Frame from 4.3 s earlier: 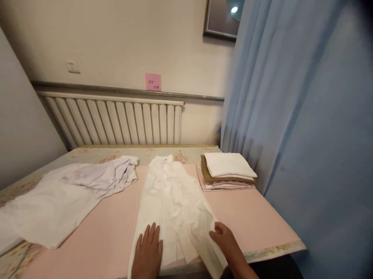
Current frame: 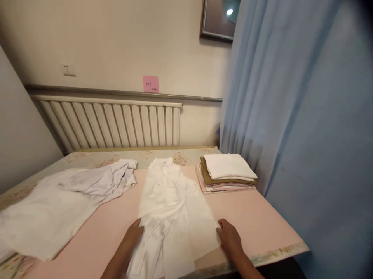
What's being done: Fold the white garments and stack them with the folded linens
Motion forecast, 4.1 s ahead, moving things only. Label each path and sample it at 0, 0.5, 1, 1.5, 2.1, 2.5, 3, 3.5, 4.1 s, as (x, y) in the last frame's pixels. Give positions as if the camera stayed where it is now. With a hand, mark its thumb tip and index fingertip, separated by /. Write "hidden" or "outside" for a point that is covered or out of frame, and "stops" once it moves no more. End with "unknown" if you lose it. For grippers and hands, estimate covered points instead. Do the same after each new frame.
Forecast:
white long-sleeved shirt: (171, 211) (168, 208) (162, 210) (160, 211) (166, 208) (166, 209) (165, 211) (160, 209) (160, 209)
right hand: (221, 229)/(218, 227) (210, 222)/(206, 220) (171, 271)/(173, 264) (181, 252)/(176, 239) (201, 216)/(199, 208) stops

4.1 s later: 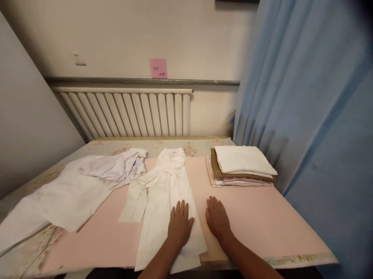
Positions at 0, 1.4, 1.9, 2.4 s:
left hand: (190, 217)/(188, 204) (144, 247)/(143, 246) (142, 260)/(145, 250) (149, 246)/(146, 232)
right hand: (209, 209)/(207, 200) (203, 234)/(200, 224) (208, 245)/(202, 235) (201, 228)/(198, 213)

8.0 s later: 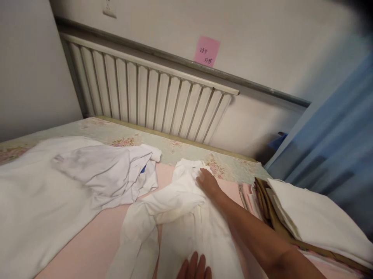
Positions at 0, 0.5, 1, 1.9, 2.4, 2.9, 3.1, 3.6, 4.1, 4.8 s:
white long-sleeved shirt: (192, 236) (193, 237) (189, 253) (197, 254) (200, 248) stops
right hand: (198, 178)/(197, 170) outside (170, 199)/(170, 197) outside unknown

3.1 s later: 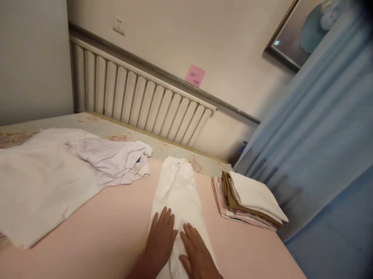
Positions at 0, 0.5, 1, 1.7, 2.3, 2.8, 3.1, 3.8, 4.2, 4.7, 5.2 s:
right hand: (187, 254)/(182, 233) (184, 251)/(180, 230) (184, 248)/(180, 230) stops

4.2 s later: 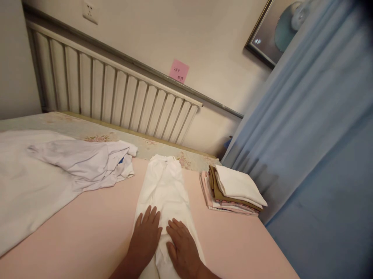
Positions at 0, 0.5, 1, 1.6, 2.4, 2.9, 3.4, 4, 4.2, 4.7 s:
white long-sleeved shirt: (165, 213) (165, 213) (165, 213) (165, 213) (165, 213) (165, 213) (165, 213) (165, 213) (165, 213) (166, 224)

